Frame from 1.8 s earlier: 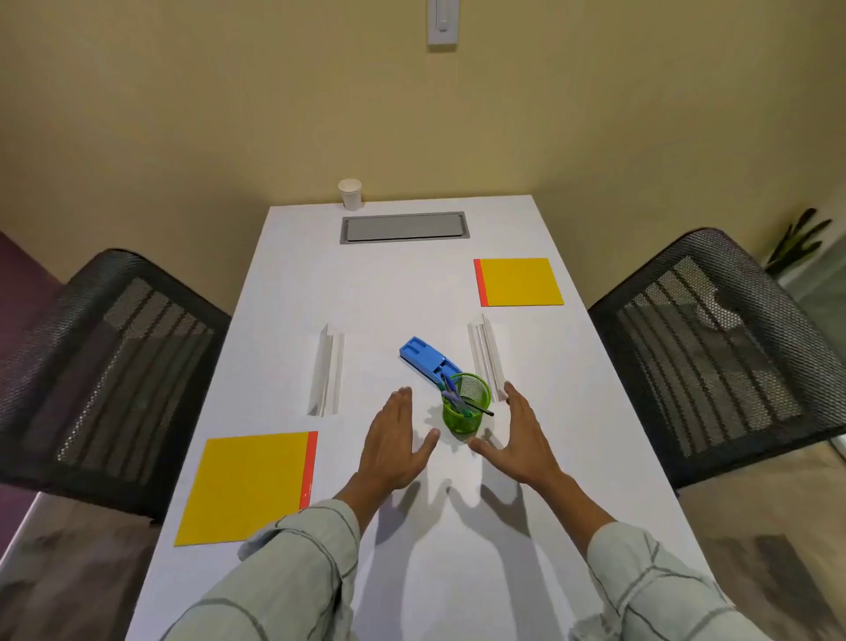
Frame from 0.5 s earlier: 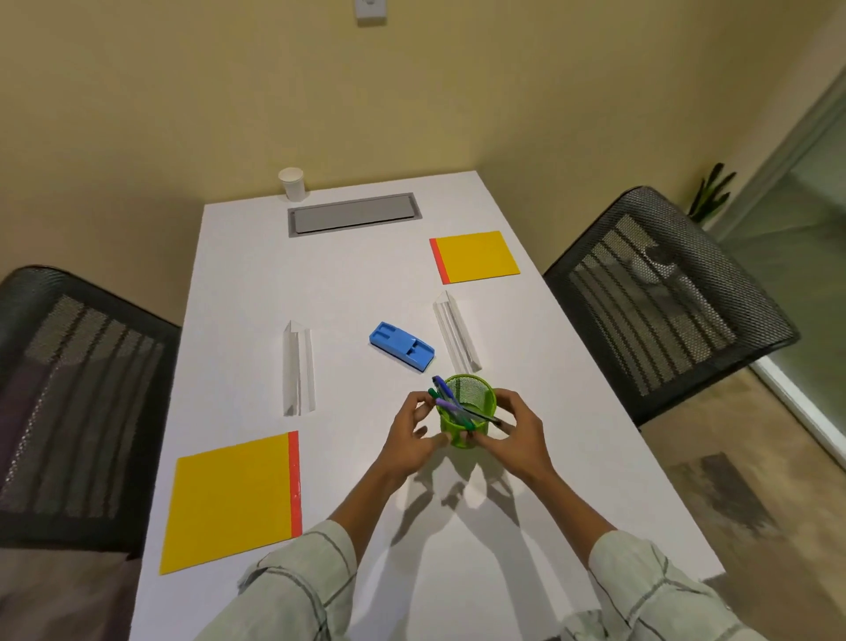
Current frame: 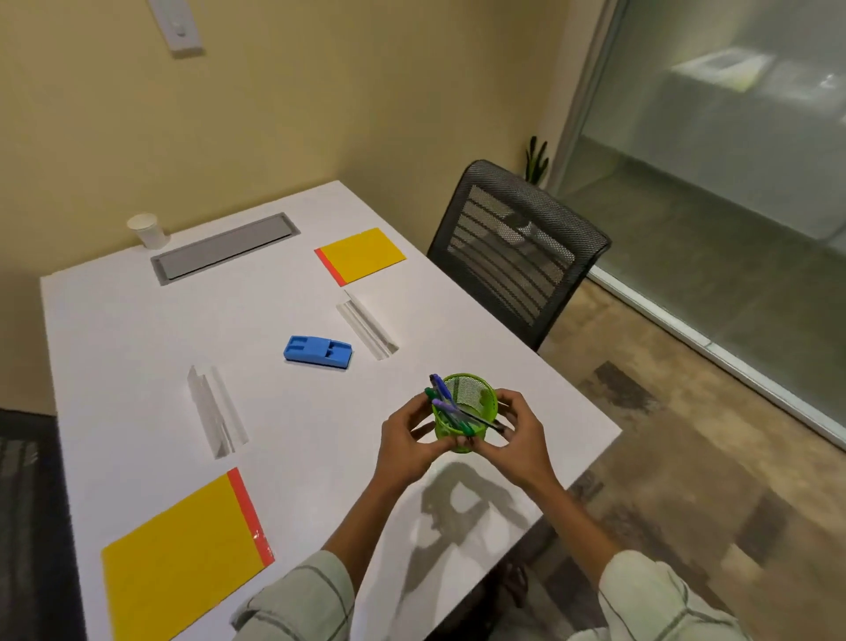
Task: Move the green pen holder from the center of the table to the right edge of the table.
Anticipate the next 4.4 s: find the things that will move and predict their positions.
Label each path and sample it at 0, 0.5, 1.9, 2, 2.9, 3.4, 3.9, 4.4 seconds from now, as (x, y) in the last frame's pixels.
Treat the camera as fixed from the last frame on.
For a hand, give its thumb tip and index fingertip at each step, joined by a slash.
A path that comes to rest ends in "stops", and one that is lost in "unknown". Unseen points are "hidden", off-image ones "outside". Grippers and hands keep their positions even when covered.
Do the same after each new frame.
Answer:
green mesh pen holder with pens: (465, 411) (589, 427) (822, 308) (814, 289) (666, 176) (557, 121) (475, 109) (404, 116)
left hand: (466, 437)/(444, 393) (592, 457)/(570, 407) (817, 319)/(789, 291) (807, 303)/(780, 275) (678, 176)/(647, 171) (568, 126)/(545, 121) (492, 103)/(472, 102) (419, 118)/(402, 113)
right hand: (461, 439)/(485, 399) (590, 461)/(620, 417) (818, 319)/outside (811, 302)/(837, 280) (671, 183)/(669, 163) (572, 121)/(561, 111) (488, 114)/(470, 100) (423, 112)/(398, 104)

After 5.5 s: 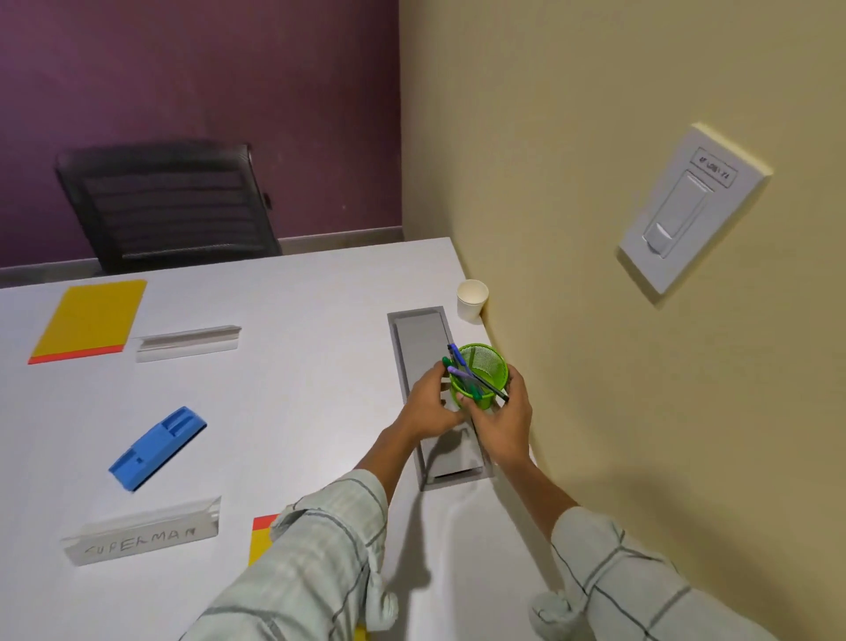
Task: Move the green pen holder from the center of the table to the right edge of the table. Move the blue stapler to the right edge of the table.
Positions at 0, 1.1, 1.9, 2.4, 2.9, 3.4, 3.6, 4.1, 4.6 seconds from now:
green mesh pen holder with pens: (478, 375) (482, 343) stops
blue plastic stapler: (157, 448) (157, 448) (157, 448) (157, 448) (157, 448) (163, 442) (171, 428) (276, 405) (428, 429)
left hand: (470, 413)/(465, 365) (475, 383)/(453, 347) (301, 537)/(271, 503) (169, 561)/(135, 526) (116, 463)/(88, 460) (94, 440)/(124, 456) (94, 438)/(129, 443) (227, 413)/(223, 398) (399, 402)/(399, 392)
right hand: (459, 398)/(499, 367) (476, 380)/(498, 365) (341, 485)/(359, 448) (228, 505)/(251, 458) (190, 445)/(202, 411) (192, 415)/(192, 417) (206, 402)/(206, 403) (342, 390)/(325, 402) (440, 462)/(451, 438)

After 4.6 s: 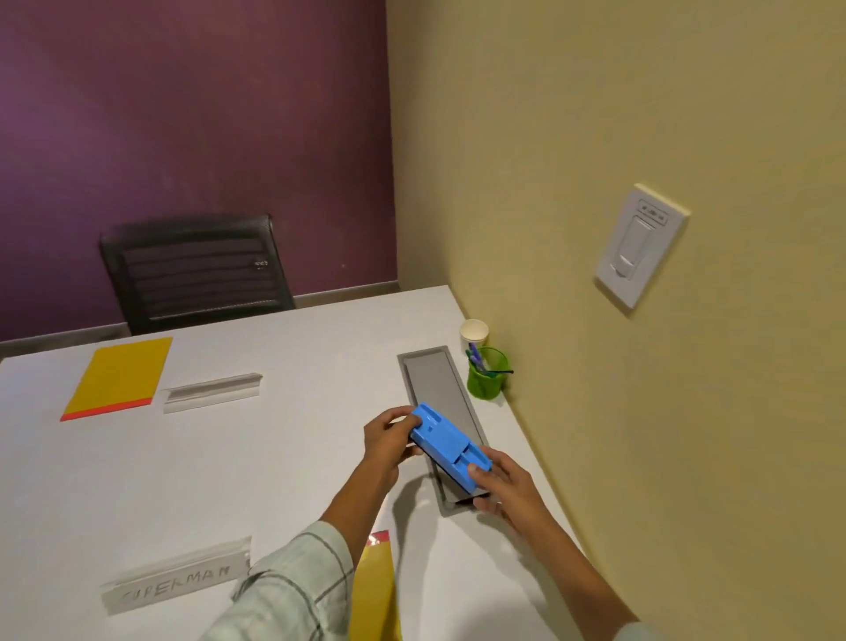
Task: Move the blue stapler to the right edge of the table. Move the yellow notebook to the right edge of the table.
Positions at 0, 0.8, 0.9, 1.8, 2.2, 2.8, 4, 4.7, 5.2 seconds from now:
blue plastic stapler: (451, 449) (512, 436) stops
yellow notebook with red binding: (375, 592) (375, 592) (375, 592) (375, 592) (375, 592) (375, 592) (356, 625) (383, 610) (493, 583)
left hand: (423, 424)/(423, 416) (509, 480)/(487, 418) (508, 481)/(486, 421) (518, 484)/(503, 423) (496, 495)/(480, 432) (407, 614)/(369, 545) outside outside/(332, 614) (452, 626)/(439, 588)
right hand: (467, 472)/(474, 453) (515, 452)/(536, 444) (512, 447)/(533, 440) (508, 449)/(530, 432) (488, 468)/(499, 436) (413, 587)/(421, 534) (433, 566)/(408, 605) (419, 614)/(423, 604) (545, 607)/(546, 569)

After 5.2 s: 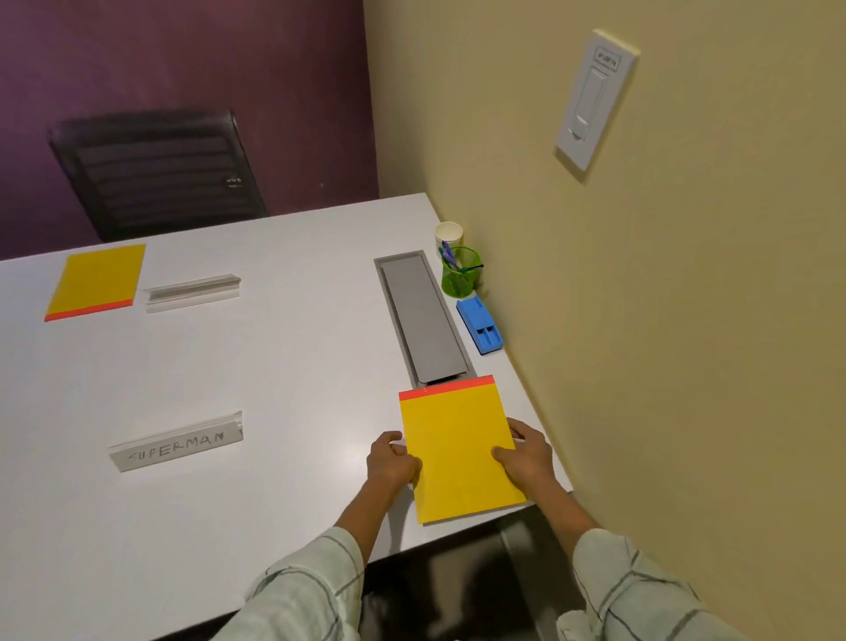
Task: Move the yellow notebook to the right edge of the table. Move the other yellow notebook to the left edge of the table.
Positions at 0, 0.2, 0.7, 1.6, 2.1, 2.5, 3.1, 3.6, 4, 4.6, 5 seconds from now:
yellow notebook with red binding: (460, 449) (484, 446) (487, 439) stops
left hand: (419, 468)/(408, 443) (448, 473)/(441, 453) (471, 455)/(458, 456) (485, 507)/(455, 453) (483, 516)/(456, 457) (466, 542)/(435, 494) outside outside outside outside outside
right hand: (498, 452)/(502, 426) (518, 448)/(530, 419) (520, 445)/(533, 415) (504, 490)/(513, 445) (505, 493)/(513, 448) (478, 528)/(475, 477) outside outside outside outside outside

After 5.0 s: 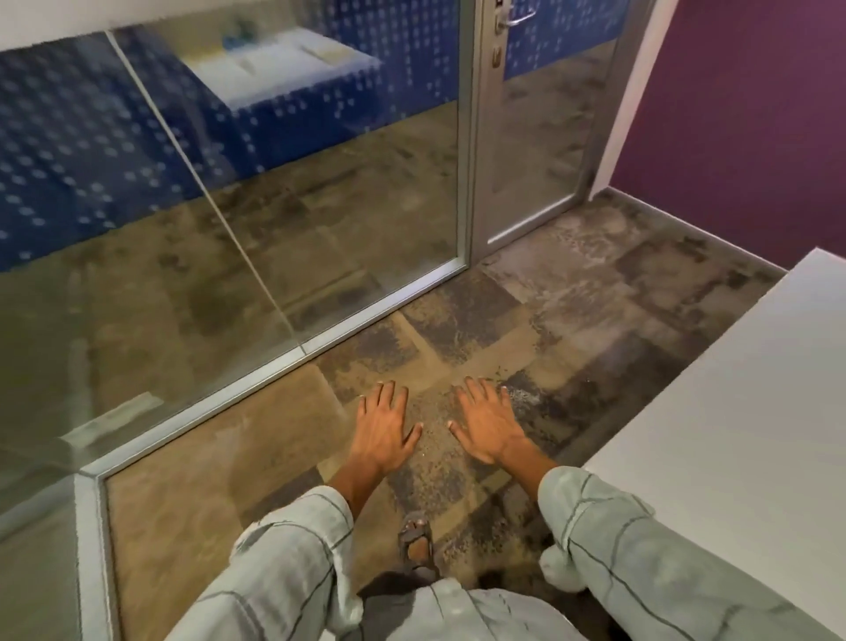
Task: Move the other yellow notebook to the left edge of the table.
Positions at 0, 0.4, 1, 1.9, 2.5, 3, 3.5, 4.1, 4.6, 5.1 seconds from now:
left hand: (424, 415)/(407, 380) (472, 310)/(467, 282) (587, 234)/(589, 212) (824, 238)/outside outside outside outside outside outside outside
right hand: (452, 415)/(462, 380) (502, 331)/(520, 310) (626, 245)/(650, 234) outside outside outside outside outside outside outside

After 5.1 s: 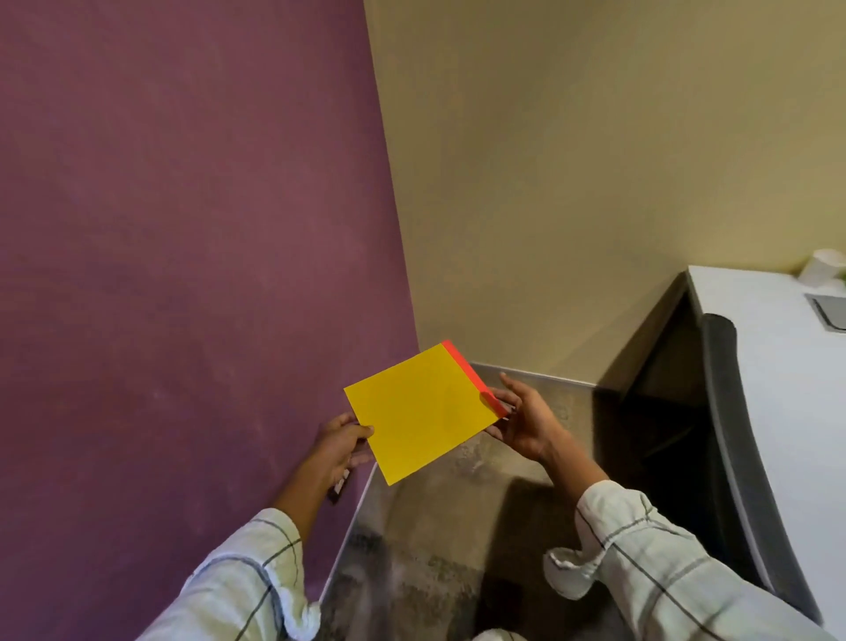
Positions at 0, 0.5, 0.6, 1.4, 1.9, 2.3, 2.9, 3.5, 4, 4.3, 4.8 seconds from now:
yellow notebook with red binding: (423, 411) (524, 302) (546, 282) (683, 271) (743, 283) (752, 282) stops
left hand: (373, 435)/(374, 422) (485, 299)/(485, 294) (504, 281)/(505, 276) (643, 265)/(645, 254) (713, 279)/(702, 280) (716, 281)/(708, 265) (711, 279)/(706, 264) (712, 280)/(703, 269) (735, 278)/(725, 276) (710, 299)/(730, 293) (703, 305)/(729, 295)
right hand: (494, 379)/(482, 394) (576, 293)/(572, 299) (591, 280)/(588, 287) (726, 287)/(737, 287) (793, 303)/(796, 301) (794, 305)/(803, 303) (775, 305)/(802, 303) (759, 304)/(798, 300) (777, 300)/(819, 300) (757, 308)/(797, 310) (718, 303)/(756, 310)

